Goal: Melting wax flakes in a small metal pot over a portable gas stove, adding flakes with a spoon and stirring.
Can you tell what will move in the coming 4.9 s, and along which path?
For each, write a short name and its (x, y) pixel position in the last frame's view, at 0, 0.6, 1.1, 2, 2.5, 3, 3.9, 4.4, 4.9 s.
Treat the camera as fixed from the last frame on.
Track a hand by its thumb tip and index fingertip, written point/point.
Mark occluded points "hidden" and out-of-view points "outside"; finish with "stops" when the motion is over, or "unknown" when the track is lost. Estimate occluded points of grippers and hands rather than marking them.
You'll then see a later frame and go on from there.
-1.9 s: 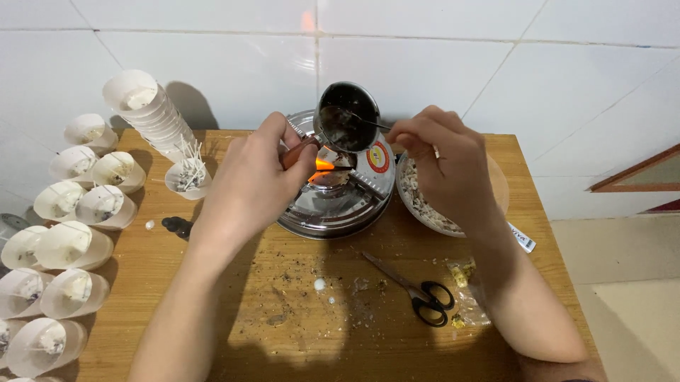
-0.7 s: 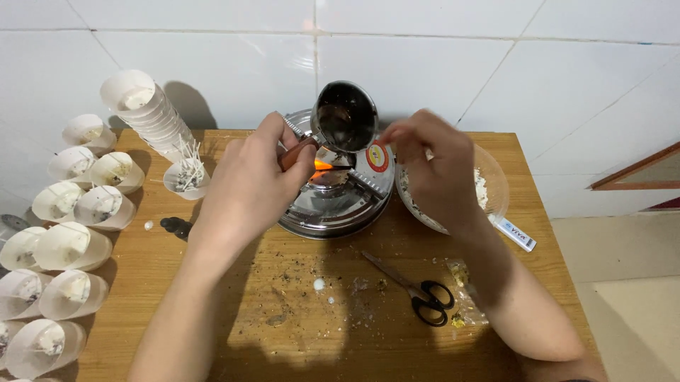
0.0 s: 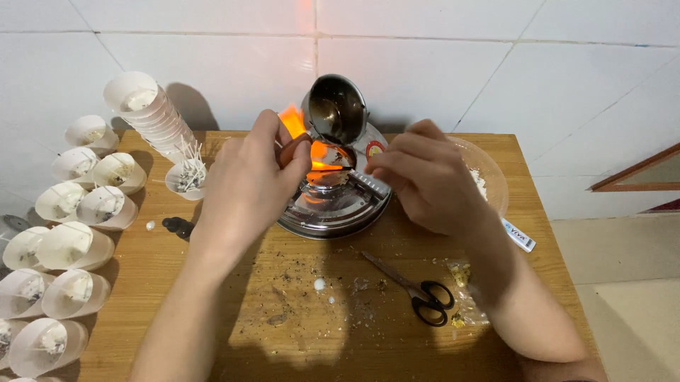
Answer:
small metal pot with wooden handle: (336, 110) (343, 109) (348, 111) (332, 111) (331, 112) (320, 100) stops
metal spoon: (356, 152) (400, 108) (381, 121) (369, 117) (368, 107) (365, 110) (377, 90) (373, 104) (387, 80)
left hand: (300, 147)/(279, 158) (304, 146)/(285, 161) (310, 145)/(291, 165) (287, 148)/(284, 155) (293, 149)/(273, 158) (294, 145)/(274, 145) (296, 148)/(273, 157) (288, 144)/(266, 150) (289, 146)/(268, 152)
right hand: (374, 169)/(369, 168) (447, 99)/(425, 112) (406, 124)/(392, 133) (383, 101)/(374, 109) (385, 97)/(378, 102) (393, 93)/(383, 100) (410, 78)/(398, 86) (401, 87)/(392, 95) (431, 62)/(413, 78)

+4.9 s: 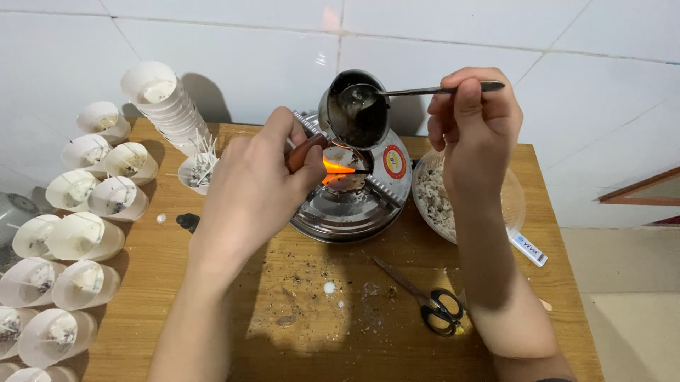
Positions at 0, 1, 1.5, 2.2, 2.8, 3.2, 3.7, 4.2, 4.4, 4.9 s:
metal spoon: (421, 91) (413, 94) (407, 111) (417, 91) (400, 112) (399, 97) (394, 101) (413, 97) (435, 84) (413, 110)
left hand: (314, 153)/(294, 159) (318, 155)/(298, 162) (313, 150)/(295, 156) (312, 151)/(294, 161) (314, 149)/(294, 152) (312, 148)/(292, 155) (314, 151)/(293, 155) (327, 151)/(305, 163) stops
right hand: (471, 77)/(448, 91) (457, 78)/(441, 90) (434, 91)/(419, 107) (464, 79)/(444, 90) (429, 90)/(417, 101) (435, 84)/(423, 93) (425, 96)/(408, 104) (455, 82)/(438, 91) (493, 78)/(466, 86) (448, 84)/(430, 101)

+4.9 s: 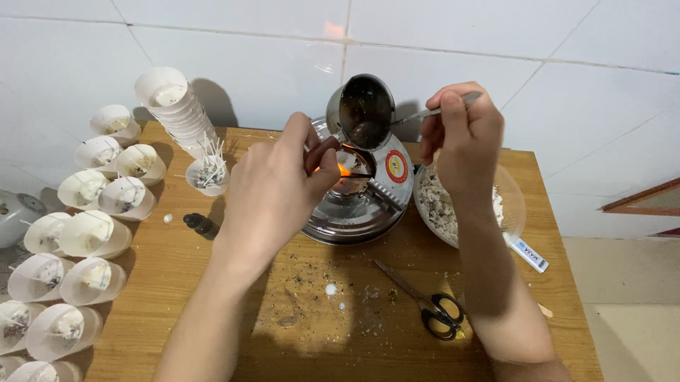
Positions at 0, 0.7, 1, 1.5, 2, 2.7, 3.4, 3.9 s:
small metal pot with wooden handle: (361, 112) (366, 118) (359, 108) (366, 113) (361, 112) (369, 114) (371, 123) (368, 124)
metal spoon: (414, 117) (423, 106) (410, 116) (425, 97) (406, 113) (437, 91) (403, 118) (416, 123)
right hand: (449, 92)/(431, 108) (466, 109)/(441, 116) (444, 99)/(426, 113) (471, 86)/(448, 97) (435, 106)/(421, 121) (487, 89)/(462, 99) (424, 109)/(410, 121) (442, 103)/(428, 125)

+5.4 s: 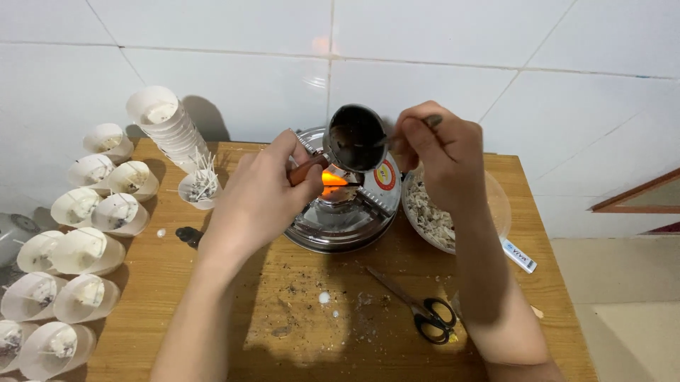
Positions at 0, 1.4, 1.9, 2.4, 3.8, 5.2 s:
small metal pot with wooden handle: (355, 139) (342, 119) (343, 123) stops
metal spoon: (391, 139) (385, 128) (394, 105) (381, 128) (393, 130) (392, 130)
left hand: (317, 171)/(295, 180) (306, 163)/(289, 167) stops
right hand: (408, 120)/(397, 136) (413, 112)/(401, 123) (433, 104)/(413, 113) (408, 113)/(400, 121) (419, 108)/(406, 124) (415, 110)/(403, 125)

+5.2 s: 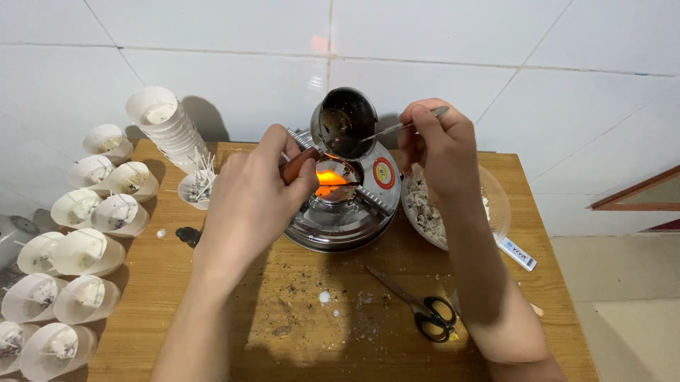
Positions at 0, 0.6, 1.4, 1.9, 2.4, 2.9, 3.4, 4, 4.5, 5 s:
metal spoon: (391, 129) (391, 120) (390, 119) (388, 118) (391, 117) (391, 126) (377, 132) (382, 131) (382, 132) (385, 138)
right hand: (414, 109)/(403, 124) (416, 114)/(404, 129) (424, 109)/(405, 124) (416, 120)/(400, 126) (419, 119)/(405, 127) (416, 116)/(406, 130) (395, 127)/(383, 138) (401, 125)/(389, 135) (394, 134)/(386, 140) (394, 133)/(383, 140)

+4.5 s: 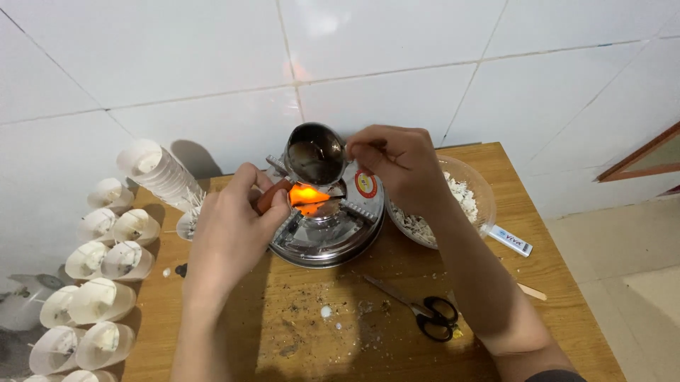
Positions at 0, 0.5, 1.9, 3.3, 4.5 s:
metal spoon: (344, 149) (343, 156) (337, 168) (352, 145) (345, 152)
left hand: (279, 198)/(264, 206) (283, 199)/(276, 204) (286, 197)/(280, 203) stops
right hand: (356, 149)/(349, 156) (351, 149)/(342, 157) (342, 163)/(342, 173) (371, 138)/(360, 154) (360, 145)/(350, 159)

